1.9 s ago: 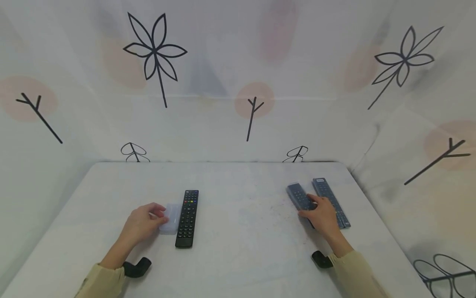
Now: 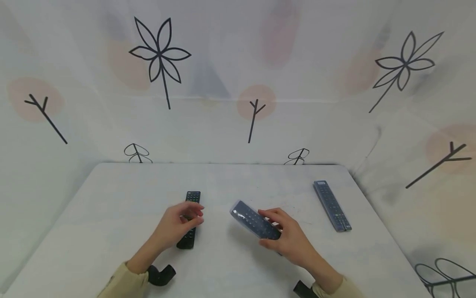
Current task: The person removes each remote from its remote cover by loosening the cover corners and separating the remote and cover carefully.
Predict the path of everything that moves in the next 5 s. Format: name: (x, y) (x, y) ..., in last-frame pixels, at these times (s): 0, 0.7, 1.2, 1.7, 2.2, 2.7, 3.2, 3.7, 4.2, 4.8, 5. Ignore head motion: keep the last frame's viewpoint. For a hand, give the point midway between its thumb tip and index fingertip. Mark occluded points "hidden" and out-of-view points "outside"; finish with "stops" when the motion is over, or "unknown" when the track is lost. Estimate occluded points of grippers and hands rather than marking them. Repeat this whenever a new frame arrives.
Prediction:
black remote control: (258, 225) (244, 236) (239, 236) (236, 235) (231, 230) (234, 230) stops
translucent silicone remote cover: (258, 225) (244, 236) (239, 236) (236, 235) stops
left hand: (209, 215) (229, 218) (228, 221) (231, 222) (234, 220) (240, 221) (243, 219) stops
right hand: (265, 228) (250, 237) (247, 238) (243, 237) (243, 221) (241, 221) (245, 219) (247, 218) (247, 216) stops

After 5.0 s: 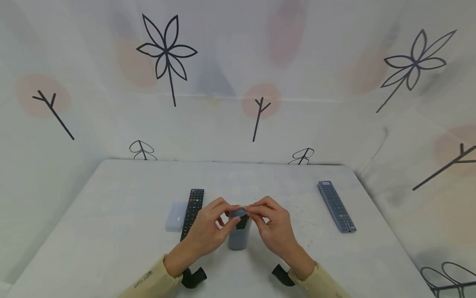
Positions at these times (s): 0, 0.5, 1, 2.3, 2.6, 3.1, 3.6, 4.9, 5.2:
left hand: (247, 216) (248, 217) (247, 217) (244, 214) (243, 215) (243, 214) (242, 211) (236, 208) (237, 214)

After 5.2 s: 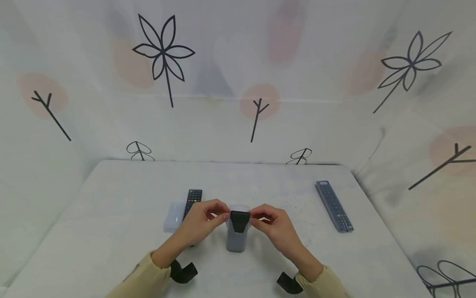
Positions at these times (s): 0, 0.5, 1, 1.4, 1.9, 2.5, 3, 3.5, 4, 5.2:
black remote control: (238, 228) (239, 230) (238, 231) (237, 232) (237, 232) (237, 233) (237, 234) (238, 237) stops
translucent silicone remote cover: (237, 235) (237, 237) (236, 238) (237, 238) (236, 241) (236, 244) (236, 245) (237, 247) stops
left hand: (236, 215) (237, 219) (236, 221) (236, 222) (236, 227) (235, 230) (235, 234) (234, 237) (234, 239) (233, 243)
right hand: (255, 218) (253, 220) (252, 223) (252, 224) (252, 228) (253, 234) (252, 238) (252, 241) (252, 243) (253, 246)

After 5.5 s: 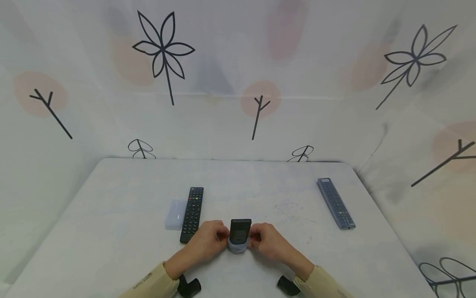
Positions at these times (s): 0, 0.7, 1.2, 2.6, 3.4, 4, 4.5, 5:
black remote control: (239, 234) (239, 234) (241, 235) (238, 233) (239, 232) (239, 232) (241, 230) (247, 221)
translucent silicone remote cover: (237, 248) (237, 248) (238, 248) (238, 246) (239, 245) (239, 245) (239, 244) (237, 231)
left hand: (235, 241) (235, 240) (236, 238) (242, 244) (243, 244) (243, 244) (243, 243) (237, 226)
right hand: (254, 243) (254, 244) (254, 245) (254, 242) (255, 233) (253, 224) (252, 221) (263, 215)

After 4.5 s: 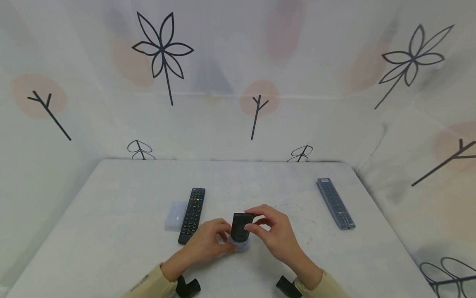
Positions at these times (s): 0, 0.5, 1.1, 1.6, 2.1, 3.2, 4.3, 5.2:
black remote control: (240, 230) (246, 221) (245, 224) (245, 221) (244, 213) (250, 216) (248, 219) (250, 221)
translucent silicone remote cover: (239, 244) (236, 231) (230, 227) (227, 219) (221, 211) (227, 209) (223, 212) (224, 214)
left hand: (243, 243) (237, 226) (232, 222) (228, 215) (221, 209) (231, 212) (220, 209) (223, 211)
right hand: (252, 220) (263, 214) (264, 218) (267, 217) (269, 210) (270, 216) (269, 221) (273, 221)

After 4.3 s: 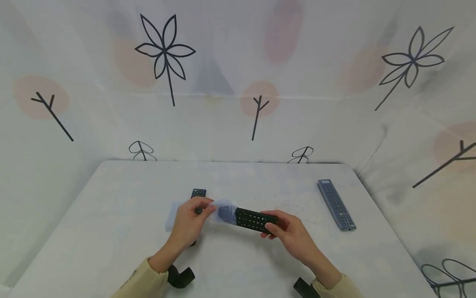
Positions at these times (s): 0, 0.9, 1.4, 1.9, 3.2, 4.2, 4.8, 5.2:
black remote control: (248, 219) (251, 221) (251, 222) (252, 223) (255, 221) (257, 221) (266, 220) (268, 221)
translucent silicone remote cover: (224, 212) (225, 214) (224, 216) (222, 215) (220, 213) (218, 212) (213, 216) (212, 216)
left hand: (221, 209) (223, 211) (221, 212) (219, 211) (216, 208) (215, 209) (209, 210) (213, 209)
right hand: (269, 221) (274, 221) (273, 224) (275, 224) (278, 223) (280, 222) (288, 220) (289, 221)

